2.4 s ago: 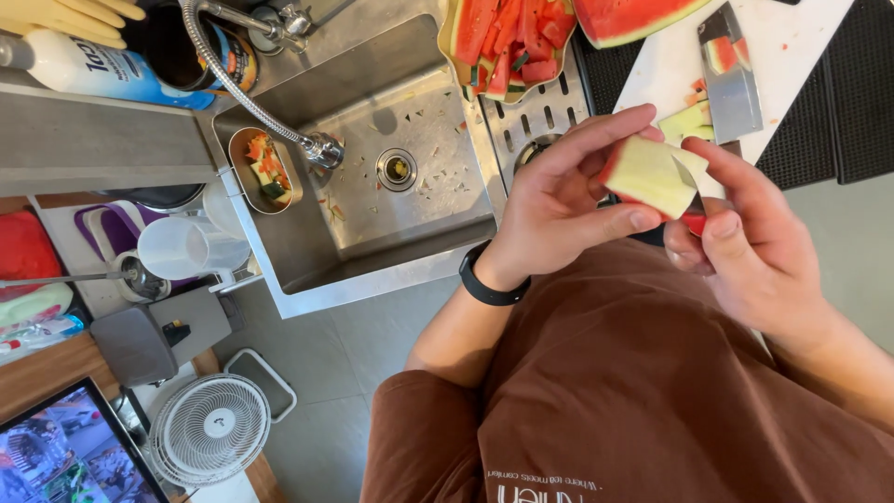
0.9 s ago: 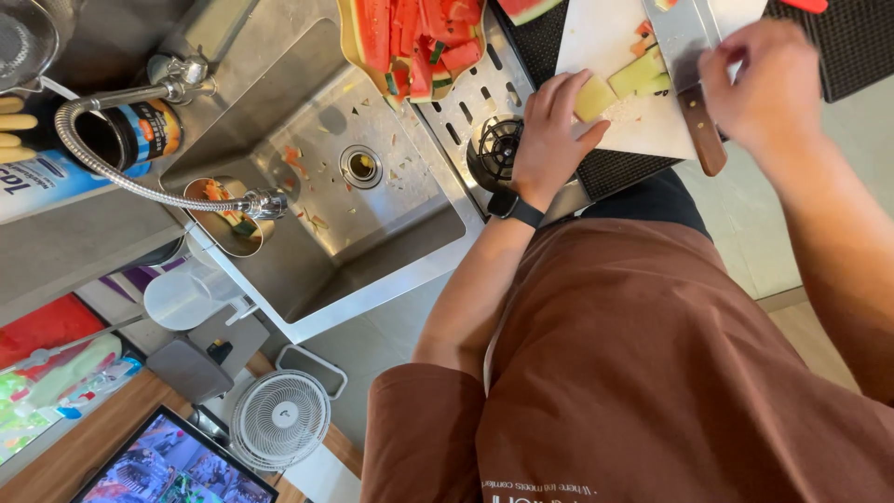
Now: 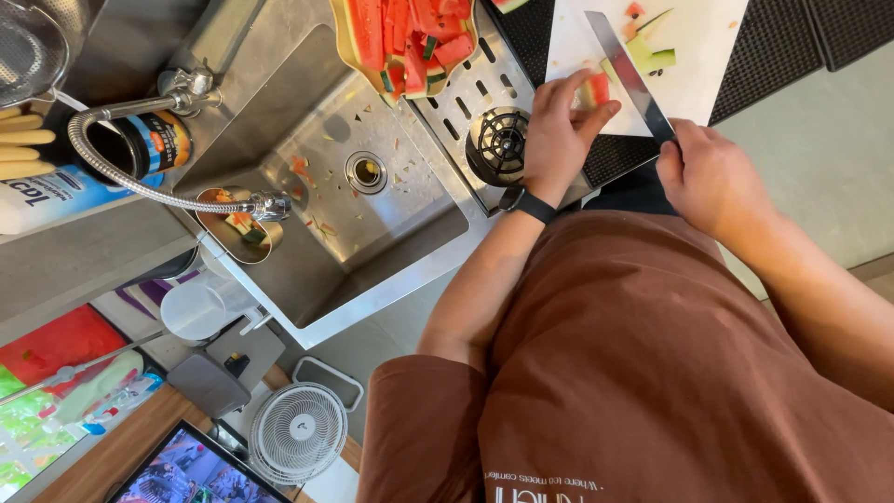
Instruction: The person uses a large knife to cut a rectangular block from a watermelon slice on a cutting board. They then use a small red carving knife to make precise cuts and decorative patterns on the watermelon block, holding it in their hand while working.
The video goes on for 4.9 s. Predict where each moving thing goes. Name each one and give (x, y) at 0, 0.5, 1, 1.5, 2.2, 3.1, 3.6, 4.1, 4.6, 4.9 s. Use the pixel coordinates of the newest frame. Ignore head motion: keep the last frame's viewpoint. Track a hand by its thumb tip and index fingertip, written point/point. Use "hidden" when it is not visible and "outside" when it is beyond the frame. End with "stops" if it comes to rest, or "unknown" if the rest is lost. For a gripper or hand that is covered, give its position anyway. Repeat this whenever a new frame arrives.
pale watermelon rind block: (595, 89) (599, 93) (603, 92) (602, 92) (594, 100) (599, 95) (599, 95) (616, 87) (613, 86) (608, 90)
large wooden-handled knife: (641, 95) (637, 111) (642, 111) (627, 98) (656, 113) (644, 113) (640, 116) (702, 95) (714, 31) (686, 6)
left hand: (614, 107)/(592, 73) (603, 90)/(587, 83) (607, 91)/(591, 88) (604, 94)/(587, 86) (591, 106)/(588, 84) (599, 101)/(587, 83) (599, 100)/(584, 83) (611, 108)/(606, 68) (618, 110)/(605, 71) (605, 115)/(605, 73)
right hand: (669, 150)/(672, 129) (667, 161)/(668, 141) (670, 164)/(673, 138) (653, 142)/(665, 153) (686, 171)/(689, 175) (672, 162)/(673, 145) (668, 160)/(683, 173) (726, 155)/(734, 169) (706, 71)/(733, 33) (677, 60)/(702, 1)

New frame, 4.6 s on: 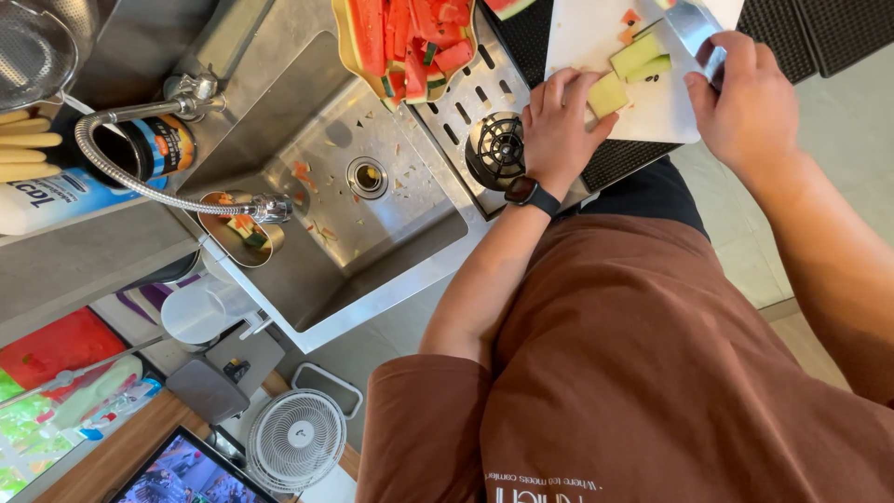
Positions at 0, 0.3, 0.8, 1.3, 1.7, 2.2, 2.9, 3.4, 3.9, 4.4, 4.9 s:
pale watermelon rind block: (606, 95) (602, 98) (528, 147) (467, 213) (457, 228) (461, 290) (478, 278) (476, 282) (354, 282) (308, 369) (319, 375)
large wooden-handled knife: (698, 42) (676, 15) (654, 19) stops
small red carving knife: hidden outside outside (628, 126) (517, 279) (545, 288) (527, 307) (533, 294) (469, 291) (320, 385) (325, 410)
left hand: (611, 118)/(599, 81) (599, 123)/(599, 83) (545, 184)/(507, 107) (479, 262)/(437, 163) (450, 278)/(442, 169) (456, 356)/(448, 210) (456, 340)/(470, 196) (461, 342)/(460, 199) (365, 324)/(326, 256) (309, 419)/(285, 326) (310, 424)/(300, 326)
right hand: (696, 81)/(722, 44) (668, 70)/(691, 14) outside (639, 140)/(602, 113) (549, 278)/(521, 189) (567, 295)/(559, 204) (545, 311)/(527, 212) (555, 293)/(543, 211) (509, 288)/(482, 246) (337, 355)/(285, 297) (349, 379)/(297, 336)

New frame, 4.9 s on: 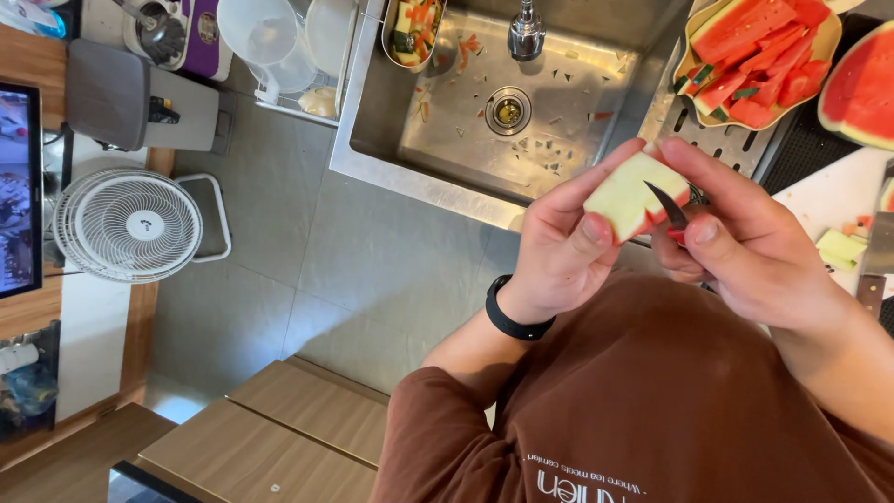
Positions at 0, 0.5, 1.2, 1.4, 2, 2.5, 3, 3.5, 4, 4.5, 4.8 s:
pale watermelon rind block: (636, 197) (655, 190) (625, 147) (601, 157) (442, 109) (382, 89) (464, 116) (498, 146) (494, 138) (481, 136) (486, 140)
small red carving knife: (682, 228) (687, 215) (747, 171) (716, 150) (561, 97) (455, 142) (540, 174) (571, 189) (576, 185) (572, 183) (582, 195)
left hand: (600, 225)/(634, 146) (629, 224)/(643, 140) (631, 181)/(595, 111) (598, 184)/(578, 120) (449, 144)/(427, 83) (375, 125)/(366, 33) (439, 148)/(461, 56) (476, 172)/(500, 106) (473, 163)/(495, 94) (457, 160)/(486, 95) (466, 164)/(490, 96)
right hand: (700, 228)/(670, 150) (700, 222)/(686, 135) (758, 195)/(713, 153) (727, 166)/(681, 185) (562, 99)/(543, 79) (462, 163)/(458, 64) (543, 200)/(553, 106) (567, 213)/(581, 121) (574, 208)/(585, 119) (575, 204)/(573, 116) (577, 213)/(585, 136)

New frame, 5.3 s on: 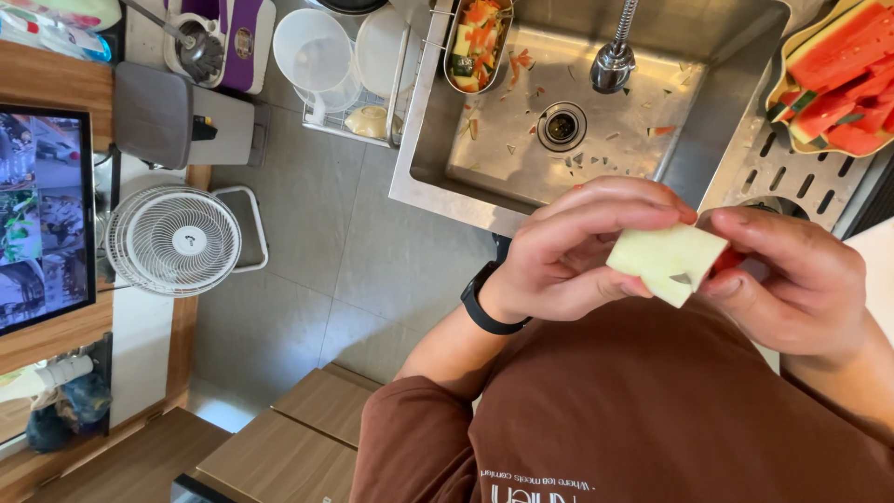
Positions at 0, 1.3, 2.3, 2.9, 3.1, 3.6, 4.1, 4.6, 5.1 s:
pale watermelon rind block: (668, 260) (648, 247) (657, 239) (659, 211) (639, 184) (610, 174) (631, 176) (633, 159) (650, 197)
small red carving knife: (718, 265) (705, 260) (711, 255) (717, 226) (721, 211) (720, 165) (711, 156) (716, 170) (696, 232)
left hand: (642, 287)/(670, 216) (621, 266)/(649, 199) (631, 261)/(658, 193) (639, 239)/(658, 166) (622, 218)/(633, 136) (611, 205)/(598, 138) (622, 215)/(619, 139) (642, 204)/(608, 128) (643, 243)/(643, 134)
right hand: (714, 285)/(723, 214) (730, 278)/(697, 207) (725, 271)/(703, 187) (719, 246)/(704, 147) (735, 227)/(718, 141) (712, 162)/(699, 129) (682, 169)/(654, 149) (731, 173)/(668, 144) (709, 251)/(710, 154)

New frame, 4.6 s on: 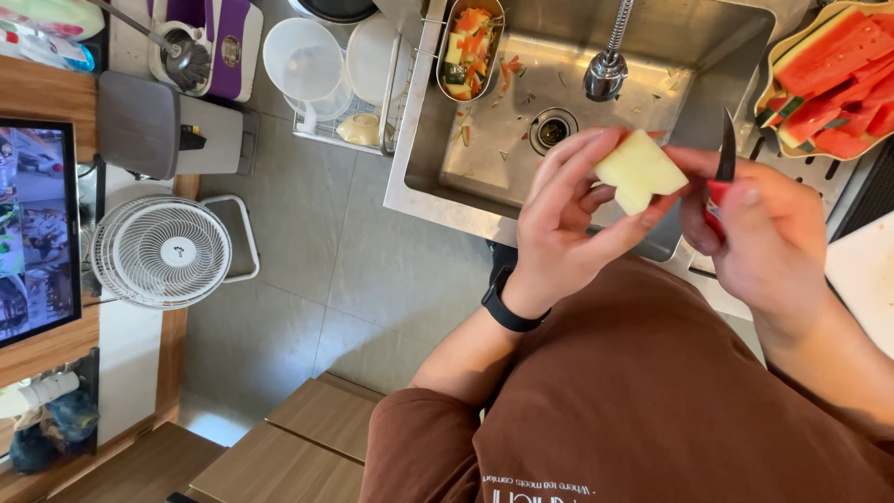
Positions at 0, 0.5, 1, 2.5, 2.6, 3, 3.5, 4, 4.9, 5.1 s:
pale watermelon rind block: (640, 170) (660, 210) (667, 231) (663, 211) (645, 194) (669, 226) (673, 225) (693, 217) (630, 164) (628, 167)
small red carving knife: (722, 182) (703, 243) (705, 255) (720, 242) (733, 241) (722, 241) (720, 240) (731, 230) (741, 180) (724, 174)
left hand: (650, 216)/(615, 140) (653, 256)/(652, 148) (652, 272)/(668, 179) (652, 249)/(666, 159) (634, 231)/(638, 144) (645, 259)/(675, 170) (646, 254)/(680, 170) (666, 249)/(700, 163) (654, 192)/(639, 117) (647, 196)/(622, 109)
right hand: (739, 186)/(673, 155) (717, 262)/(716, 165) (704, 270)/(717, 177) (733, 258)/(726, 151) (755, 255)/(738, 154) (745, 241)/(692, 153) (743, 242)/(696, 153) (743, 235)/(701, 134) (746, 162)/(731, 113) (740, 179)/(715, 119)

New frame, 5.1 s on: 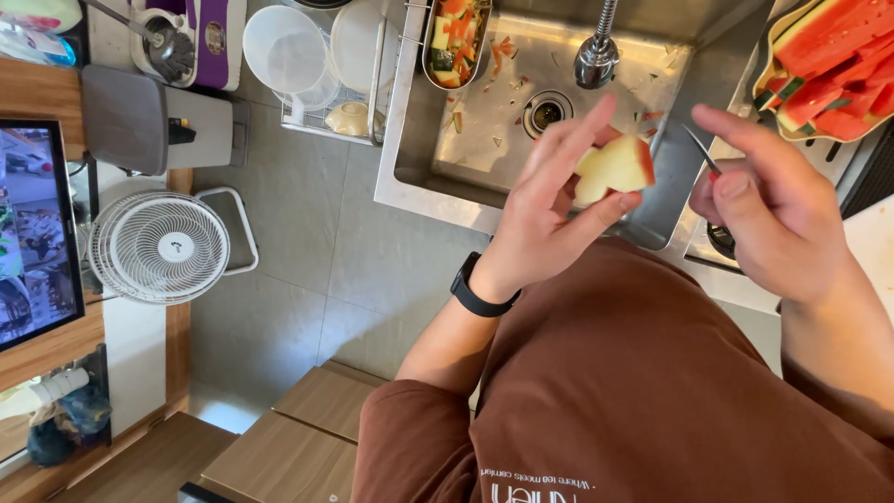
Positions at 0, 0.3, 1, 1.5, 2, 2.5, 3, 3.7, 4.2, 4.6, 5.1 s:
pale watermelon rind block: (615, 168) (631, 192) (643, 210) (649, 219) (664, 223) (646, 222) (653, 230) (653, 216) (637, 202) (621, 197) (611, 182)
small red carving knife: (715, 172) (691, 225) (697, 233) (710, 238) (705, 240) (721, 233) (715, 235) (710, 223) (697, 210) (721, 212) (727, 156)
left hand: (635, 196)/(607, 106) (644, 228)/(630, 135) (646, 240)/(652, 171) (656, 250)/(665, 173) (665, 248)/(684, 183) (654, 257)/(667, 174) (656, 264)/(672, 186) (658, 246)/(671, 168) (639, 234)/(646, 151) (628, 231)/(624, 140) (626, 202)/(599, 141)
right hand: (731, 178)/(706, 112) (698, 239)/(687, 155) (696, 246)/(693, 165) (715, 251)/(700, 161) (721, 245)/(693, 152) (748, 235)/(692, 165) (732, 237)/(683, 162) (733, 231)/(694, 145) (710, 219)/(676, 136) (733, 212)/(715, 120) (712, 160)/(722, 104)

